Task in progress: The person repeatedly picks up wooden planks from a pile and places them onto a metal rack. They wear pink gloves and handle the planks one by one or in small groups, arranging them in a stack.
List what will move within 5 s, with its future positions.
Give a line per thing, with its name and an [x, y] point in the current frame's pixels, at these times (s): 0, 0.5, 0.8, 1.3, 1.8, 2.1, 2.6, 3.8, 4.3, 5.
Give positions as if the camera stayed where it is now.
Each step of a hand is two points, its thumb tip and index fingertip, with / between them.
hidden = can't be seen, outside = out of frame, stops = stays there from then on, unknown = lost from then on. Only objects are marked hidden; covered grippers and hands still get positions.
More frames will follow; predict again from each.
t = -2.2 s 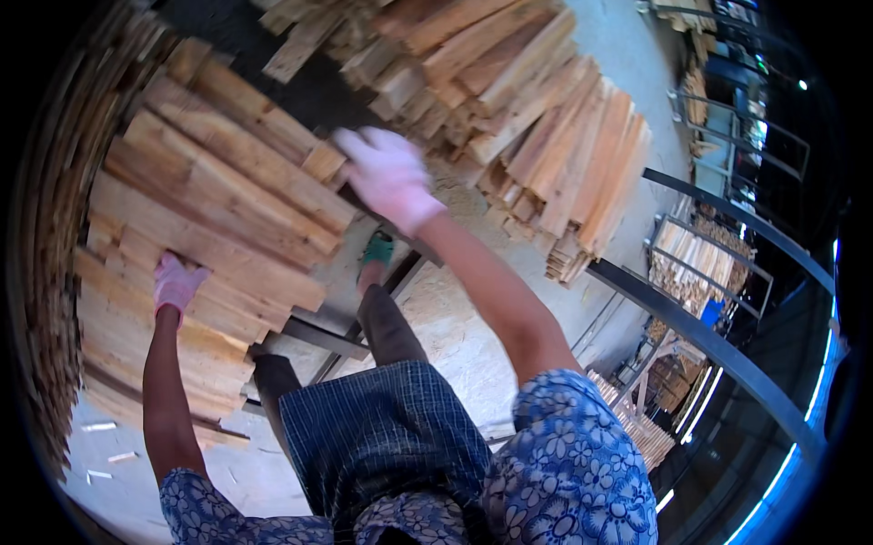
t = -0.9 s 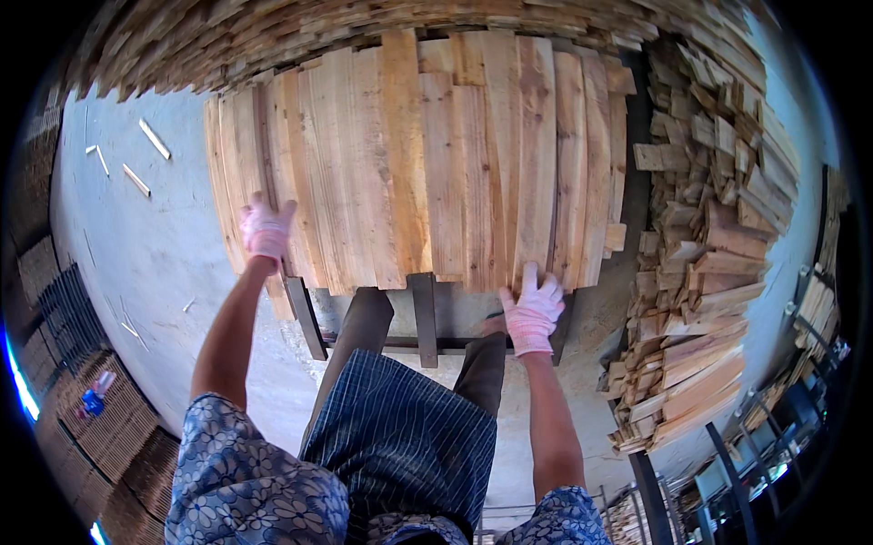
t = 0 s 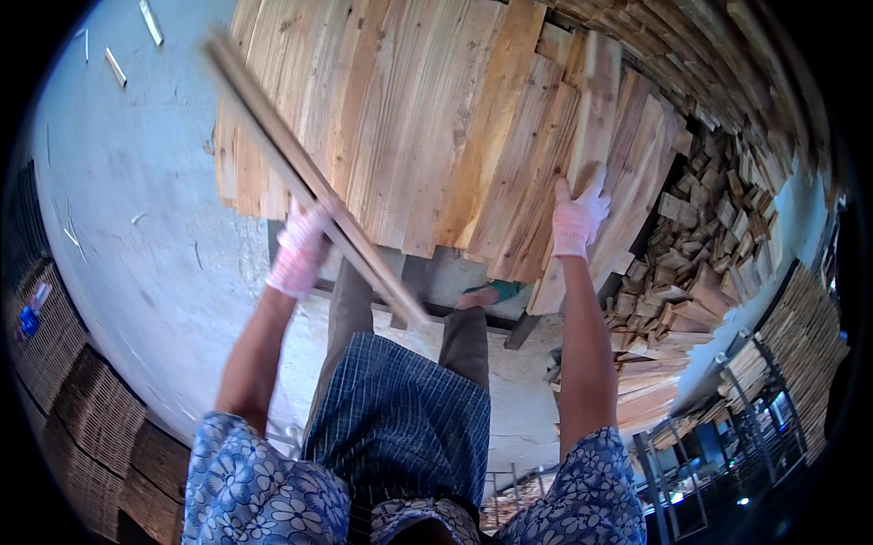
knotted light brown plank: [587, 157] [492, 172] [493, 158] [381, 15] outside outside outside outside stops
pair of light wooden planks: [316, 184] [422, 292] [436, 253] [372, 288] [325, 226] [261, 235] [211, 176] [344, 181] [378, 170] [378, 170]
bundle of mixed wooden planks: [641, 404] [641, 404] [641, 404] [641, 404] [641, 404] [641, 404] [641, 404] [641, 404] [641, 404] [637, 423]
left hand: [328, 204]/[323, 193] [437, 297]/[443, 293] [466, 252]/[475, 245] [408, 295]/[419, 286] [365, 233]/[377, 224] [301, 252]/[313, 244] [226, 134]/[219, 113] [270, 177]/[281, 151] [463, 257]/[466, 220] [597, 427]/[610, 393]
right hand: [560, 180]/[602, 164] [516, 201]/[506, 161] [522, 198]/[517, 149] [421, 41]/outside [406, 11]/outside [413, 11]/outside [370, 25]/[338, 8] [375, 197]/[359, 167] [489, 393]/[501, 386] [601, 424]/[589, 426]

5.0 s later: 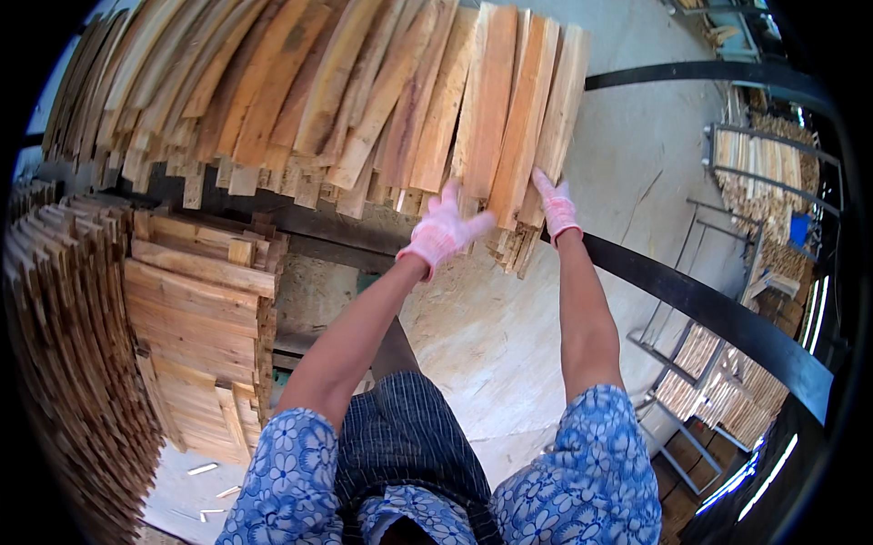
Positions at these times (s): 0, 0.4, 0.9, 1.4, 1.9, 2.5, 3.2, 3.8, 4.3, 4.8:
bundle of mixed wooden planks: [518, 116] [506, 124] [508, 145] [439, 184] [398, 196] [361, 295] [204, 437] [210, 405] [215, 426] [209, 419]
pale whitish plank: hidden hidden hidden hidden hidden hidden [217, 418] [215, 364] [201, 381] [196, 386]
left hand: [491, 220]/[449, 180] [492, 176]/[435, 161] [486, 207]/[422, 180] [372, 239]/[388, 240] [310, 175]/[347, 166] [362, 354]/[345, 302] [251, 469]/[242, 447] [243, 425]/[231, 429] [255, 450]/[247, 453] [226, 434]/[219, 440]
right hand: [533, 172]/[559, 171] [526, 178]/[559, 174] [530, 192]/[546, 190] [444, 242]/[454, 232] [445, 223]/[427, 210] [414, 336]/[402, 319] [235, 433]/[235, 403] [234, 384]/[225, 348] [213, 401]/[202, 368] [202, 404]/[182, 370]

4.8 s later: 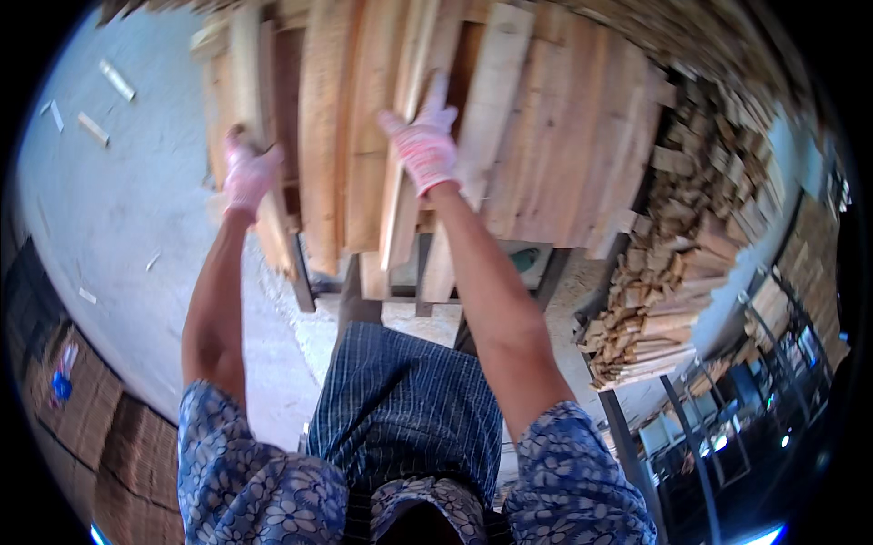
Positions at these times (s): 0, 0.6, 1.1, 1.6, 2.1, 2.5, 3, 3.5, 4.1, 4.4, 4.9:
bundle of mixed wooden planks: [341, 129] [324, 128] [322, 137] [306, 148] [288, 150] [288, 146] [255, 141] [249, 159] [262, 152] [245, 172] [267, 142]
light tan plank: [416, 136] [643, 179] [627, 168] [627, 168] [627, 168] [627, 168] [627, 168] [627, 168] [627, 168] hidden hidden
tan wooden planks: hidden hidden [556, 162] [374, 111] [464, 151] [423, 118] [628, 186] [656, 168] [655, 173] [645, 168] [641, 171]
left hand: [279, 147]/[245, 127] [334, 151]/[283, 120] [329, 162]/[278, 127] [309, 162]/[260, 132] [282, 155]/[235, 136] [286, 155]/[238, 136] [261, 159]/[218, 145] [269, 154]/[219, 137] [279, 146]/[228, 128] [261, 173]/[213, 160] [290, 169]/[240, 145]
right hand: [383, 117]/[448, 77] [632, 178]/[655, 165] [534, 189]/[565, 148] [371, 112]/[424, 69] [446, 155]/[494, 115] [391, 142]/[438, 93] [605, 199]/[646, 170] [647, 158]/[663, 146] [655, 157]/[668, 148] [646, 156]/[660, 148] [472, 153]/[504, 114]

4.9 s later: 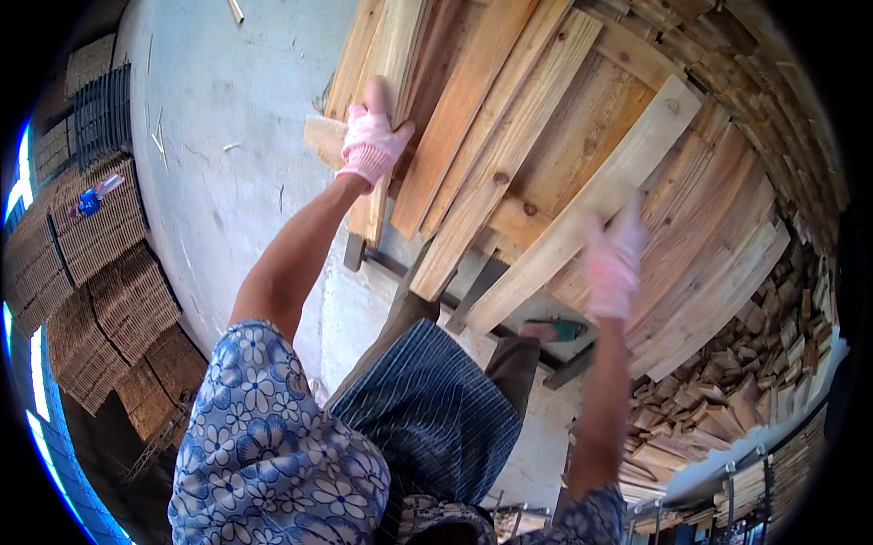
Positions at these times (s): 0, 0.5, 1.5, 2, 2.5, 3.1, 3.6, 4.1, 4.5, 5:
bundle of mixed wooden planks: [396, 95] [409, 76] [374, 97] stops
pale whitish plank: [593, 204] [527, 145] [703, 160] [706, 166] [741, 200] stops
pair of orange-tan planks: [471, 109] [471, 109] [490, 105] [519, 345] [584, 336] [571, 327] [593, 311] [619, 316] [643, 336] [643, 336]
left hand: [409, 132]/[372, 83] [467, 126]/[444, 67] [511, 106]/[471, 73] [517, 347]/[517, 328] [585, 325]/[588, 318] [575, 312]/[583, 305] [551, 310]/[569, 289] [523, 213]/[527, 234] [522, 292]/[515, 287] [582, 472]/[603, 450]
right hand: [589, 211]/[633, 190] [503, 135]/[569, 117] [706, 182]/[677, 133] [705, 184]/[677, 132] [724, 305]/[745, 281] [704, 304]/[732, 301] [624, 339]/[614, 311] [620, 320]/[612, 292] [574, 385]/[598, 370] [596, 477]/[586, 487]

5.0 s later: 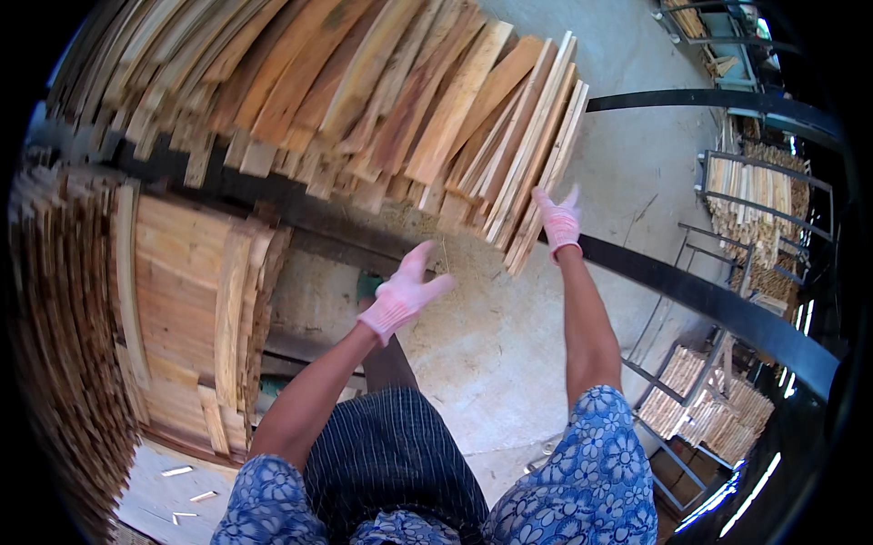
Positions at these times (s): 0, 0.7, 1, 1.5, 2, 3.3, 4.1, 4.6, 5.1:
bundle of orange-brown planks: [535, 150] [549, 159] [531, 172] [504, 202] [458, 257] [195, 325] [184, 304] [184, 297] [188, 280]
golden orange planks: hidden hidden [517, 168] [481, 196] [426, 252] [190, 345] [180, 350] [188, 375] [187, 363]
grained tan plank: hidden hidden hidden [510, 225] [465, 311] [196, 312] [188, 301] [195, 294] [192, 284]
left hand: [448, 281]/[427, 240] [518, 204]/[462, 166] [498, 193]/[461, 192] [464, 256]/[427, 225] [396, 307]/[398, 297] [207, 360]/[195, 360] [199, 347]/[179, 348] [214, 369]/[191, 370] [208, 349]/[186, 357]
right hand: [532, 191]/[571, 187] [533, 196]/[554, 192] [524, 189]/[541, 183] [488, 252]/[507, 246] [461, 337]/[441, 323] [189, 307]/[184, 252] [204, 311]/[180, 254] [207, 298]/[183, 244] [204, 285]/[177, 236]

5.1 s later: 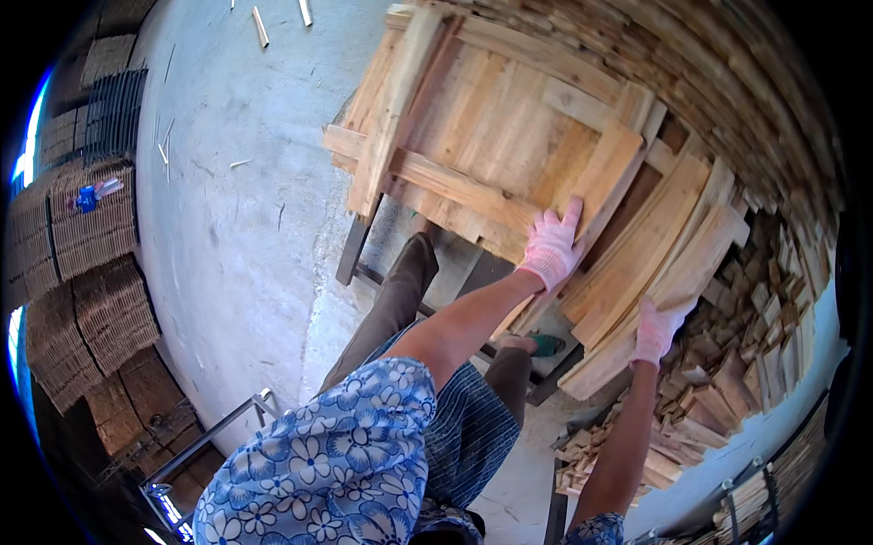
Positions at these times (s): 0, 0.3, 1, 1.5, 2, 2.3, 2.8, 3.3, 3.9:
bundle of orange-brown planks: [648, 252] [650, 236] [650, 236] [650, 236] [645, 238] [657, 269] [666, 277] [674, 263] [620, 211]
golden orange planks: [580, 218] [465, 169] [368, 85] [373, 113] [361, 91] [361, 91] [361, 91] hidden hidden
grained tan plank: [662, 300] [595, 243] [489, 131] [410, 101] [403, 98] [403, 98] [403, 98] hidden hidden
smooth peach plank: hidden hidden hidden hidden hidden hidden [615, 232] [489, 183] [366, 102]
left hand: [580, 248]/[573, 199] [483, 194]/[466, 141] [384, 107]/[375, 77] [378, 97]/[375, 86] [431, 137]/[434, 113] [608, 288]/[616, 258] [632, 257]/[614, 193] [513, 213]/[471, 149] [405, 112]/[388, 79]
right hand: [649, 298]/[697, 298] [570, 278]/[638, 242] [479, 127]/[538, 112] [398, 95]/[457, 87] [594, 242]/[657, 236] [660, 271]/[702, 271] [669, 288]/[700, 278] [639, 275]/[684, 269] [492, 143]/[549, 130]

